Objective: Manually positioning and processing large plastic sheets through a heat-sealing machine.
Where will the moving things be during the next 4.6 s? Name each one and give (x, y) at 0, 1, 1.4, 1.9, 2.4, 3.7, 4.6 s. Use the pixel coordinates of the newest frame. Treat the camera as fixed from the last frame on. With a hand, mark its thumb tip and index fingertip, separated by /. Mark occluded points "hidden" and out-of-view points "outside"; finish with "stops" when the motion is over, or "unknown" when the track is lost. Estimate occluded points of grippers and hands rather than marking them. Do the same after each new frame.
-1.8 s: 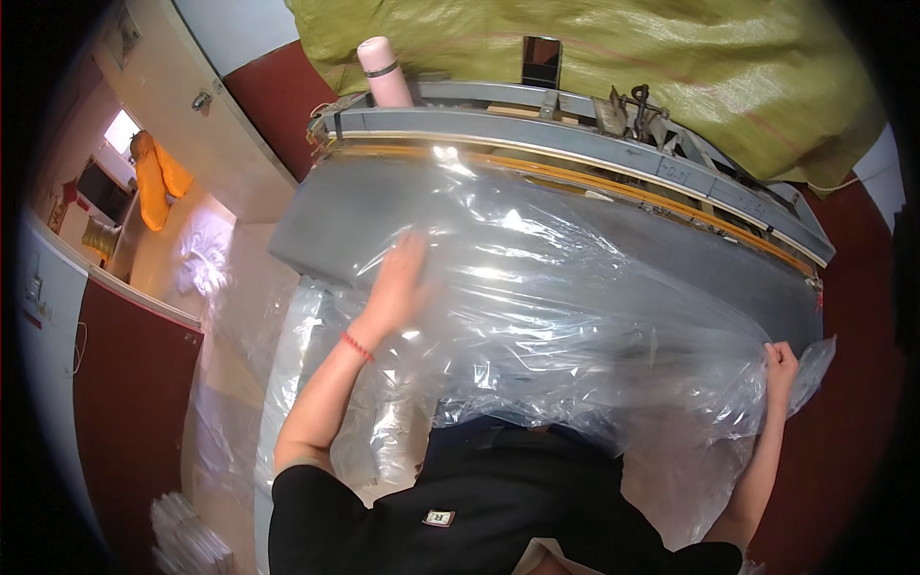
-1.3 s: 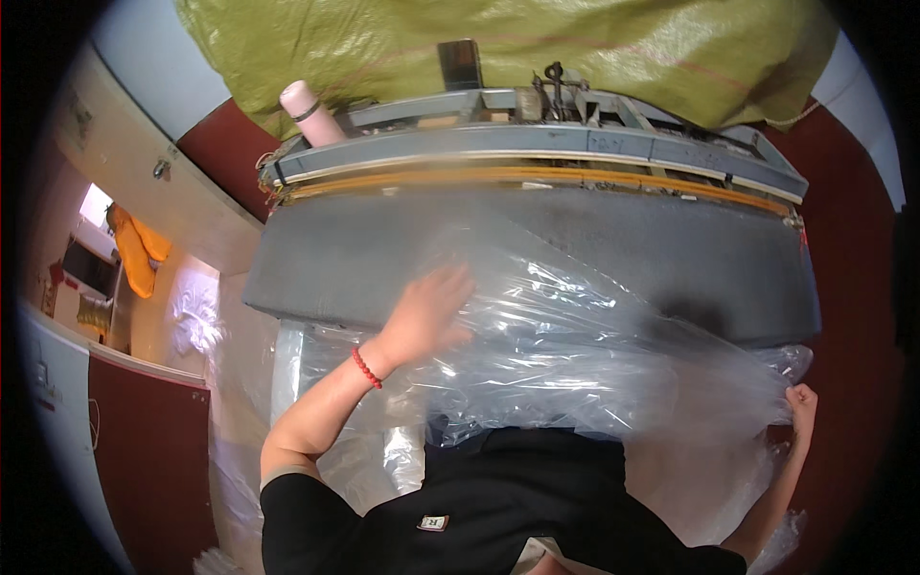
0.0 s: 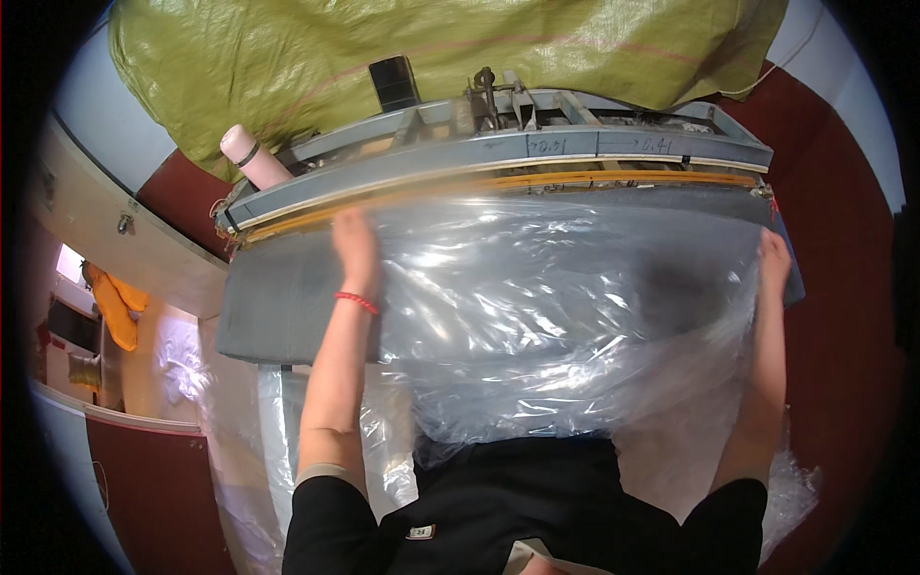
large clear plastic sheet: (561, 316) (517, 304) (516, 339) (484, 402) (454, 364) (394, 335) (350, 363)
left hand: (354, 210)/(360, 214) (305, 233)/(318, 238) (384, 255)/(385, 259) (450, 306)/(433, 310) (242, 381)/(239, 379) (277, 402)/(280, 403) (279, 441)/(281, 440)
right hand: (767, 231)/(762, 235) (720, 185)/(716, 196) (749, 346)/(756, 366) (440, 285)/(439, 255) (728, 177)/(724, 171) (796, 213)/(793, 218) (583, 207)/(591, 204)

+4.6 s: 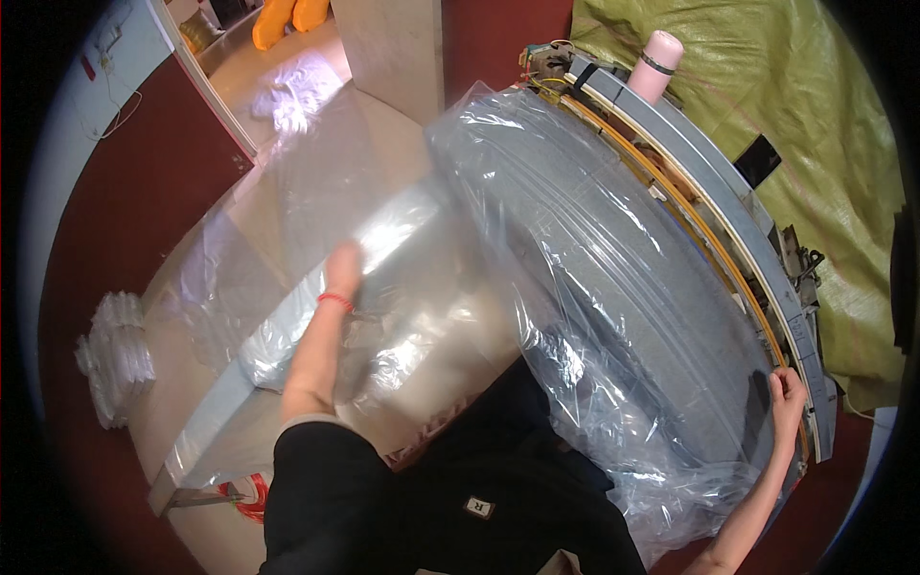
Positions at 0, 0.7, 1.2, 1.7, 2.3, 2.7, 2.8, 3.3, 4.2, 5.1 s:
large clear plastic sheet: (553, 287) (566, 259) (591, 313) (612, 327) (728, 439) (715, 462) (715, 463) (699, 458) (659, 423) (574, 366)
left hand: (353, 252)/(353, 252) (636, 347)/(624, 334) (324, 175)/(331, 170) (290, 383)/(301, 356) (760, 378)/(779, 352) (773, 406)/(769, 406) (773, 404)/(770, 404) (718, 389)/(712, 385) (685, 295)/(676, 285) (566, 197)/(576, 166)
right hand: (777, 376)/(779, 378) (504, 423)/(491, 376) (804, 340)/(813, 304) (801, 365)/(805, 352) (718, 503)/(727, 490) (746, 489)/(760, 475) (764, 464)/(775, 449) (773, 452)/(771, 454) (771, 504)/(769, 508) (769, 507)/(766, 511)

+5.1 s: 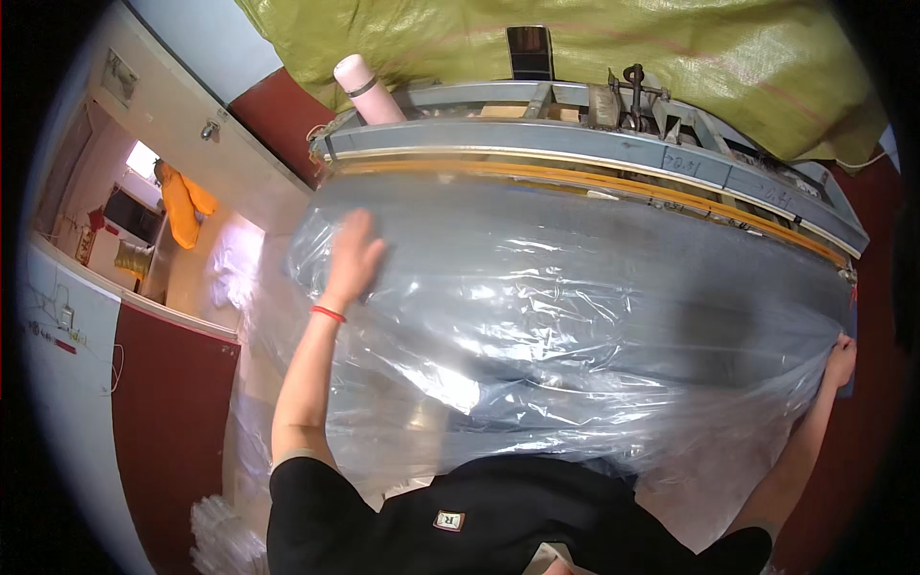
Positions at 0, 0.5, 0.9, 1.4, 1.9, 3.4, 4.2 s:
large clear plastic sheet: (553, 345) (568, 345) (598, 335) (600, 302) (610, 298) (577, 356) (589, 368)
left hand: (381, 247)/(372, 218) (466, 231)/(461, 215) (419, 181)/(428, 184) (392, 165)/(391, 171) (384, 163)/(383, 171) (431, 351)/(433, 316) (480, 239)/(474, 224)
right hand: (844, 335)/(845, 341) (872, 370)/(869, 362) (877, 324)/(873, 314) (814, 243)/(811, 247) (825, 253)/(827, 256) (823, 350)/(823, 356) (824, 340)/(826, 346)

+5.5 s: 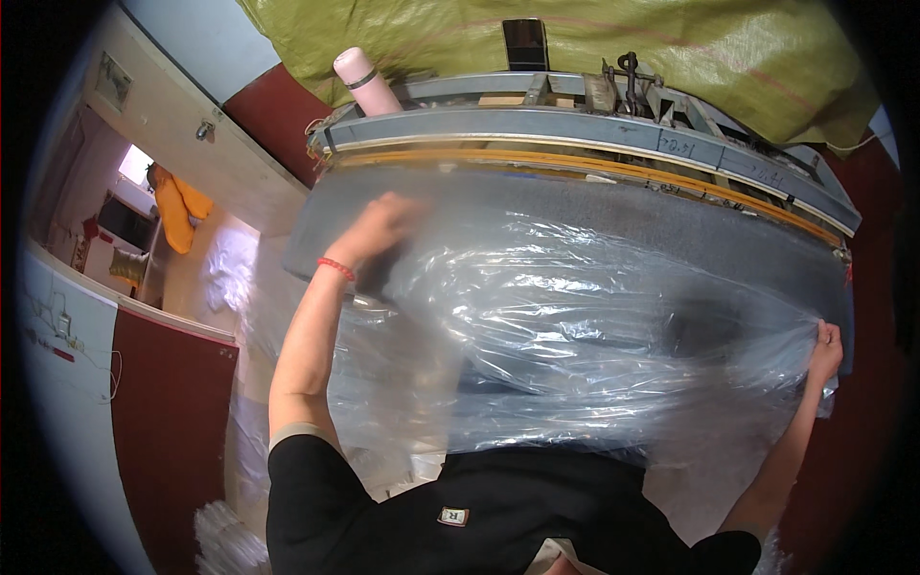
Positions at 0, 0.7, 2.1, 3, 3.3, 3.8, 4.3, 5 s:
large clear plastic sheet: (561, 331) (559, 326) (602, 280) (625, 298) (618, 356) (532, 304) (526, 342) (535, 350)
left hand: (408, 226)/(425, 205) (414, 213)/(408, 213) (388, 153)/(390, 161) (350, 208)/(347, 209) (520, 414)/(526, 383) (264, 312)/(262, 305) (552, 221)/(540, 201) (475, 333)/(485, 330)
right hand: (826, 321)/(826, 328) (826, 323)/(827, 331) (806, 220)/(805, 227) (848, 364)/(858, 380) (827, 387)/(825, 382) (725, 156)/(699, 160) (619, 209)/(604, 200) (615, 200)/(610, 203)

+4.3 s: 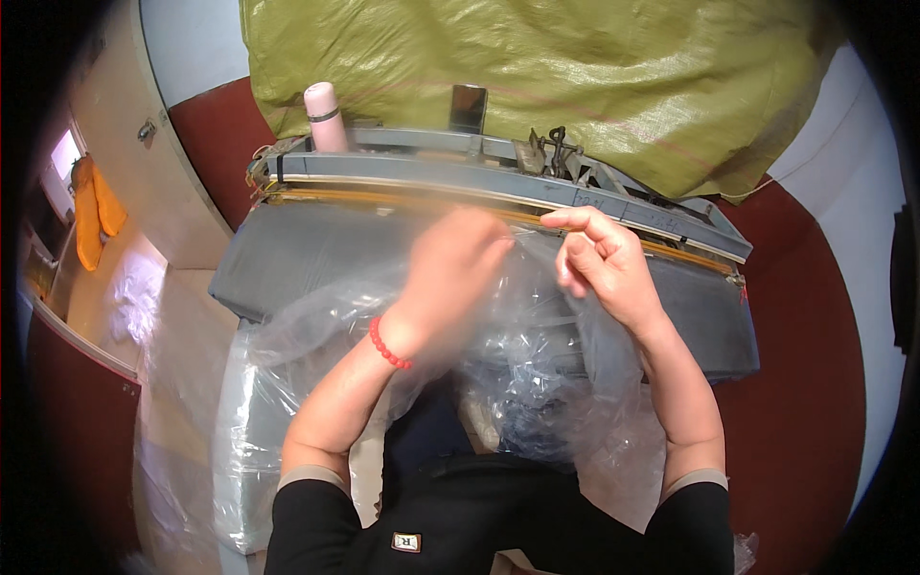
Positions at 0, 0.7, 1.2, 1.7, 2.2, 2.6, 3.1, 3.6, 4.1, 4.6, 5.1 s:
large clear plastic sheet: (489, 345) (488, 359) (487, 420) (490, 333) (585, 353) (560, 369) (615, 378) (504, 386) (483, 364) (484, 360) (478, 366)
left hand: (507, 249)/(500, 234) (444, 341)/(449, 340) (258, 424)/(263, 424) (274, 234)/(262, 222) (350, 202)/(349, 204) (662, 445)/(675, 423) (529, 465)/(555, 465) (399, 435)/(408, 420) (180, 230)/(172, 223) (367, 303)/(363, 265) (384, 251)/(371, 252)
right hand: (566, 236)/(552, 232) (547, 240)/(542, 243) (784, 367)/(781, 369) (754, 330)/(756, 332) (736, 316)/(740, 326) (735, 315)/(738, 326) (736, 315)/(737, 325) (740, 315)/(742, 324) (741, 317)/(743, 326) (743, 319)/(745, 328) (757, 327)/(751, 333)

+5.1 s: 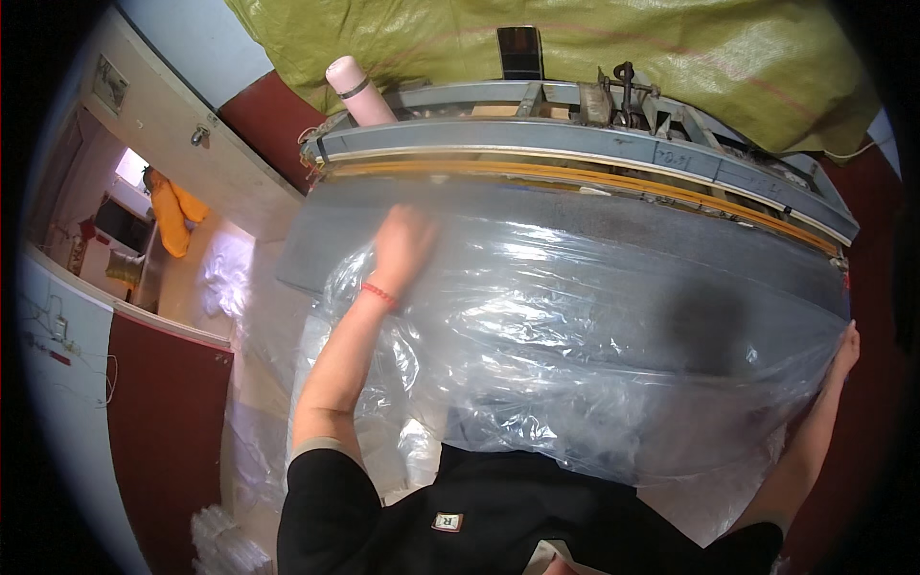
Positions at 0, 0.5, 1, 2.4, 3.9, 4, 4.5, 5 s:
large clear plastic sheet: (546, 345) (572, 347) (613, 297) (530, 352) (650, 350) (658, 357) (637, 356) (695, 420)
left hand: (438, 225)/(424, 226) (432, 217)/(426, 213) (373, 169)/(374, 176) (361, 251)/(361, 250) (324, 212)/(316, 204) (318, 206)/(310, 201) (711, 462)/(728, 445) (401, 411)/(467, 386)
right hand: (852, 323)/(845, 328) (873, 348)/(868, 348) (821, 240)/(816, 246) (720, 201)/(724, 175) (847, 346)/(847, 350) stops

